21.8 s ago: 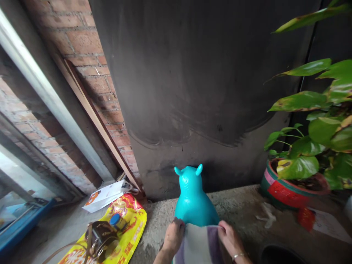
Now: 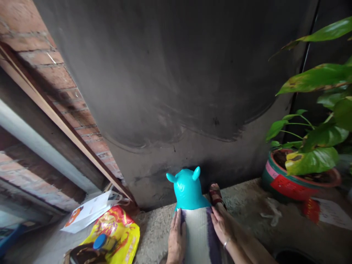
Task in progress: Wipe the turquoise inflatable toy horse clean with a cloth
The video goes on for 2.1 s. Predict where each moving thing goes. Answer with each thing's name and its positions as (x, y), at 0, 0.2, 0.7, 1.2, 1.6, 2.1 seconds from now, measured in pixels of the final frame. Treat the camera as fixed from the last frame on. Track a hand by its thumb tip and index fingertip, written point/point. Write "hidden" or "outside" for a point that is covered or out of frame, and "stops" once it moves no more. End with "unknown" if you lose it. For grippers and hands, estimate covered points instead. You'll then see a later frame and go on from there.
white and purple striped cloth: (197, 236) (197, 239) (189, 223) (196, 245) (192, 230) (194, 245)
left hand: (180, 223)/(178, 211) (180, 227)/(182, 222) (163, 221)/(165, 218) outside/(178, 243) (188, 231)/(179, 218) (189, 257)/(182, 240)
right hand: (214, 211)/(211, 208) (215, 221)/(213, 220) (213, 208)/(215, 210) unknown

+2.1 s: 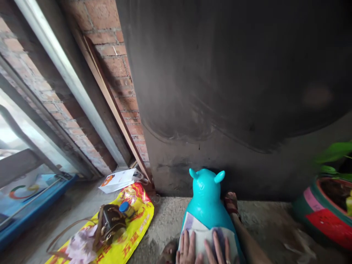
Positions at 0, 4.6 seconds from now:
white and purple striped cloth: (205, 241) (212, 237)
left hand: (199, 250)/(193, 232) (222, 177)/(213, 172)
right hand: (207, 233)/(205, 219) (220, 197)/(222, 189)

